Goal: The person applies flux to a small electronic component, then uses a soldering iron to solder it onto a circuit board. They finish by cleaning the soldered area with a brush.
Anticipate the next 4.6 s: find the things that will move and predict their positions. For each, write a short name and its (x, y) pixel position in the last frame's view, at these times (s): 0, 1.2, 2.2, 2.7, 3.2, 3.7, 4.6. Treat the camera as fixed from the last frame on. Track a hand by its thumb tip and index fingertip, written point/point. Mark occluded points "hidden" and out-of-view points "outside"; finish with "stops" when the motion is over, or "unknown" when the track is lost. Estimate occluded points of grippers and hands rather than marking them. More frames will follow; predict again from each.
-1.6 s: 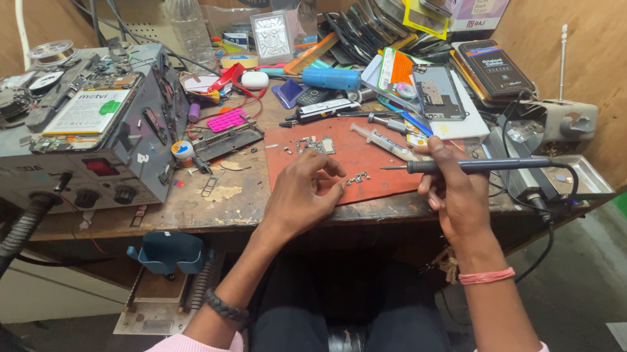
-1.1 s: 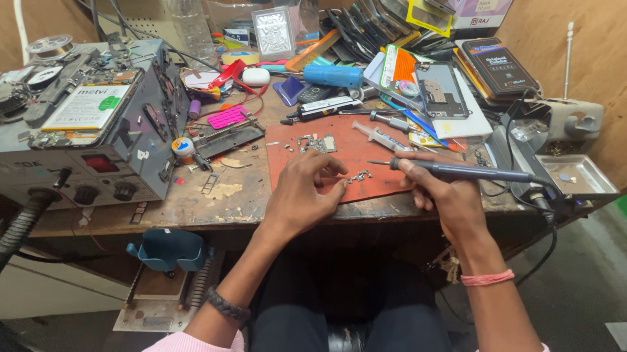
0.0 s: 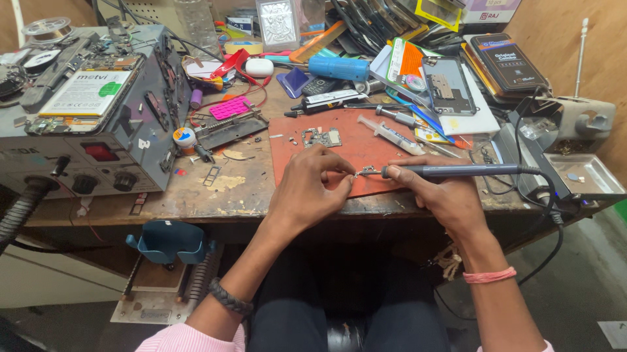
blue-gray soldering iron: (446, 171) (442, 177) (441, 173) (443, 171) (439, 172) (439, 171) (461, 170)
right hand: (393, 172)/(393, 167) (391, 177)/(390, 168) (387, 174)/(389, 167) (392, 173)/(392, 167) (388, 174)/(389, 167) (389, 174)/(389, 169) (412, 162)/(409, 158)

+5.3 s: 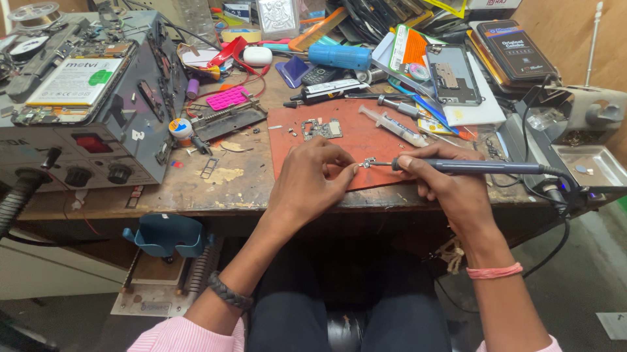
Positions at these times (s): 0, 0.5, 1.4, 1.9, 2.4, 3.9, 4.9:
blue-gray soldering iron: (457, 166) (470, 164) (459, 165) stops
left hand: (352, 167)/(351, 164) (351, 165)/(347, 164) (359, 178)/(359, 165) (359, 178)/(358, 166) (360, 178)/(360, 164) (349, 169)/(361, 129) (350, 169)/(360, 132)
right hand: (406, 162)/(403, 157) (421, 154)/(420, 152) (408, 162)/(407, 162) (408, 162)/(407, 161) (401, 163)/(403, 163) (405, 160)/(408, 164) (406, 160)/(406, 164)

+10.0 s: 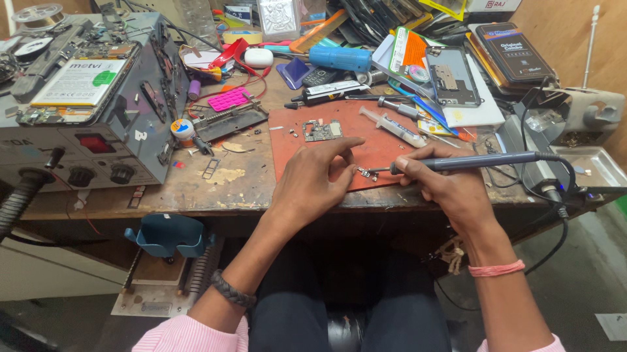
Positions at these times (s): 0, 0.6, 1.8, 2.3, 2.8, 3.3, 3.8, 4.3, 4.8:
blue-gray soldering iron: (454, 163) (452, 163) (453, 164) (452, 165) (453, 165) (455, 164) (473, 166) (463, 167) (463, 167)
left hand: (351, 169)/(361, 139) (352, 169)/(361, 140) (353, 169)/(361, 140) (352, 169)/(361, 140) (352, 169)/(362, 141) (353, 170)/(361, 141) (361, 176)/(360, 166) (357, 173)/(354, 156) (355, 173)/(357, 152)
right hand: (401, 163)/(402, 165) (399, 165)/(400, 166) (399, 165)/(401, 168) (399, 166)/(400, 168) (400, 166)/(401, 169) (402, 165)/(403, 167) (416, 161)/(417, 162) (408, 159)/(410, 157) (409, 162)/(411, 161)

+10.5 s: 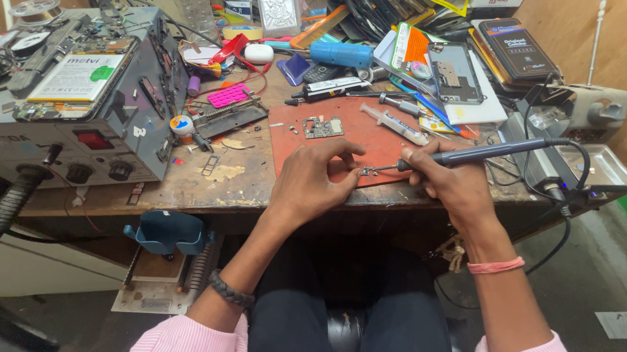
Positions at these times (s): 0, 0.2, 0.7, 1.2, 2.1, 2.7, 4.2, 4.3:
blue-gray soldering iron: (461, 155) (462, 156) (463, 161) (463, 163) (463, 167) stops

